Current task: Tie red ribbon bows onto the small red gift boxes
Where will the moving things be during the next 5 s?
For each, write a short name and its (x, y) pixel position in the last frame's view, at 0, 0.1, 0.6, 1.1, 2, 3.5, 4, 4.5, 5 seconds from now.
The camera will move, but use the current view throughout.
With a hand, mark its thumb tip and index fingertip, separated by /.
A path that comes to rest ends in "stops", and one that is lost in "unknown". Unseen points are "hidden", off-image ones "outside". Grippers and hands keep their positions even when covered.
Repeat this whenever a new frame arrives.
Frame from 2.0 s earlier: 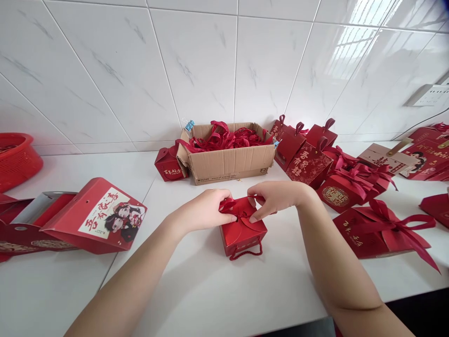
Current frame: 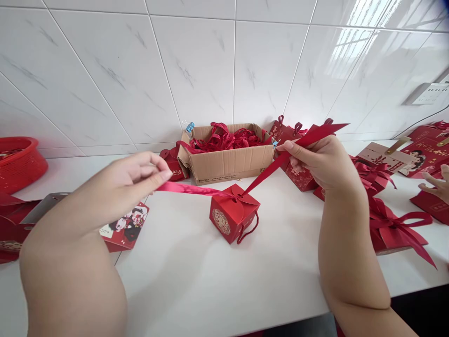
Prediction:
small red gift box with cord handle: (234, 214) (233, 214) (234, 217) (243, 220) (256, 229) stops
red satin ribbon: (237, 196) (235, 198) (235, 202) (244, 197) (255, 209) (257, 213) (268, 221) (264, 203) (265, 202)
left hand: (166, 172)/(160, 173) (161, 163)/(158, 165) (187, 162)/(187, 140) (240, 121)/(235, 111) (202, 143)/(194, 126) (242, 210)/(241, 218) (245, 214)/(260, 219) stops
right hand: (285, 145)/(282, 154) (290, 144)/(282, 147) (286, 143)/(284, 145) (294, 132)/(285, 153) (305, 138)/(306, 147) (267, 209)/(276, 217) (278, 223)/(284, 233) (269, 200)/(261, 205) (268, 196)/(263, 201)

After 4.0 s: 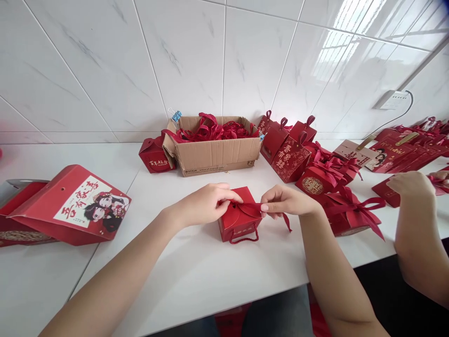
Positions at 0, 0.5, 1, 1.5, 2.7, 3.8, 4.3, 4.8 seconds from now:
red satin ribbon: (251, 207) (248, 190) (249, 189) (251, 189) (250, 194) (240, 203) (243, 199) (244, 198)
left hand: (230, 202)/(244, 206) (230, 203)/(243, 207) (227, 202)/(243, 207) (229, 201)/(243, 206) (245, 202)/(235, 219) (239, 188)/(242, 188) (241, 184)/(241, 187) (236, 192)/(237, 193)
right hand: (260, 208)/(265, 218) (253, 187)/(245, 192) (252, 183)/(247, 188) (256, 180)/(250, 184) (255, 179)/(251, 175) (236, 197)/(233, 194) (239, 196)/(238, 191) (243, 192)/(241, 192)

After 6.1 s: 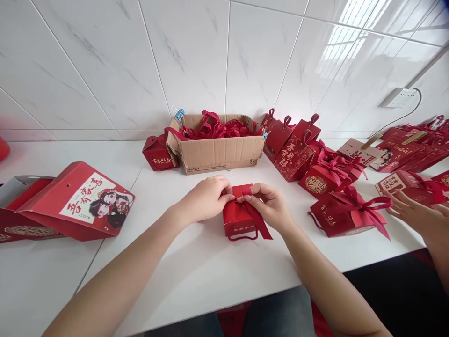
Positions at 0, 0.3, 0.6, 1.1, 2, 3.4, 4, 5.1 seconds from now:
small red gift box with cord handle: (242, 214) (245, 217) (245, 218) (241, 221) (238, 221) (239, 218) (236, 219) (236, 223)
left hand: (231, 194)/(226, 202) (237, 195)/(232, 203) (236, 198)/(226, 203) (240, 189)/(239, 195) (240, 189)/(237, 191) (245, 195)/(234, 194) (246, 192)/(238, 192) (240, 199)/(237, 205)
right hand: (245, 196)/(248, 200) (243, 195)/(242, 195) (245, 192)/(245, 195) (243, 201)/(236, 209) (241, 192)/(241, 191) (241, 196)/(241, 193) (242, 197)/(238, 199) (243, 196)/(242, 202)

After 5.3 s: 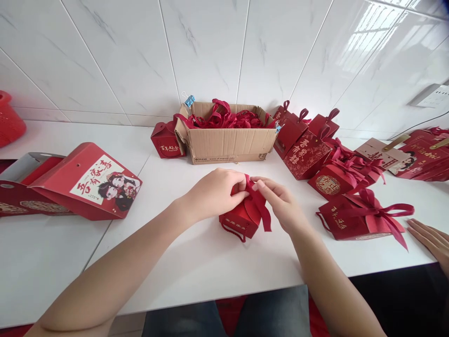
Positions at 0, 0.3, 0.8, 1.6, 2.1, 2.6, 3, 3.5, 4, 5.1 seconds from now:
red satin ribbon: (253, 191) (250, 197) (254, 195) (253, 199) (251, 200) (247, 202) (246, 201) (246, 199) (244, 201) (242, 201)
left hand: (245, 192)/(239, 198) (242, 194)/(238, 199) (243, 194)/(238, 200) (243, 197)/(242, 202) (240, 197)/(246, 197) (236, 196)/(243, 203) (235, 195)/(241, 202) (231, 194)/(235, 201) (234, 193)/(237, 200) (230, 193)/(235, 201)
right hand: (257, 183)/(251, 194) (262, 192)/(256, 187) (270, 194)/(284, 214) (251, 197)/(248, 188) (257, 192)/(251, 193) (264, 197)/(253, 201) (270, 197)/(252, 204) (267, 200)/(255, 195) (267, 200)/(250, 202) (273, 210)/(247, 204)

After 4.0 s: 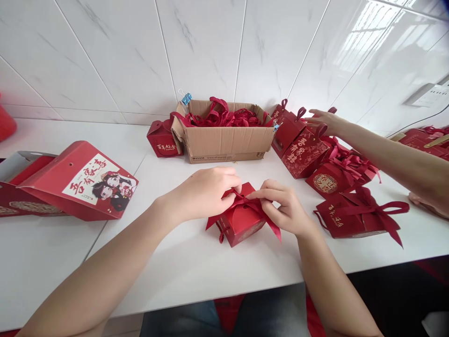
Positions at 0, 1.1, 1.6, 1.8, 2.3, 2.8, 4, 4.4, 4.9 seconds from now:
red satin ribbon: (241, 200) (240, 201) (239, 201) (240, 201) (253, 200) (254, 199) (252, 203) (242, 197) (243, 198)
left hand: (232, 192)/(235, 199) (228, 192)/(232, 200) (226, 191)/(233, 198) (227, 190)/(233, 197) (245, 195)/(248, 197) (251, 201)/(247, 205) (249, 199)/(243, 201) (231, 194)/(227, 188) (223, 217)/(223, 229)
right hand: (264, 199)/(247, 201) (271, 209)/(245, 204) (273, 212)/(245, 204) (275, 213)/(246, 204) (270, 196)/(260, 187) (270, 195)/(272, 186) (267, 271)/(263, 248) (250, 194)/(247, 194) (248, 198)/(245, 199)

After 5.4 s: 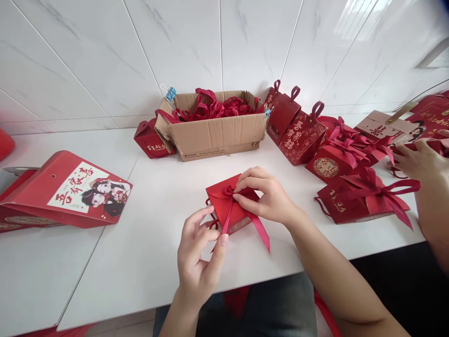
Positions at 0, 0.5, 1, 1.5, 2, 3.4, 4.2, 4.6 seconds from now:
left hand: (220, 236)/(223, 246) (190, 239)/(217, 248) (227, 246)/(229, 254) (218, 255)/(216, 275) (207, 259)/(206, 278) (221, 194)/(223, 192) (218, 194)/(221, 194) (216, 199)/(221, 192)
right hand: (238, 196)/(236, 198) (241, 193)/(240, 194) (240, 194)/(239, 195) (240, 195)/(238, 196) (240, 193)/(238, 194) (250, 193)/(233, 195) (256, 203)/(231, 203) (256, 199)/(236, 191)

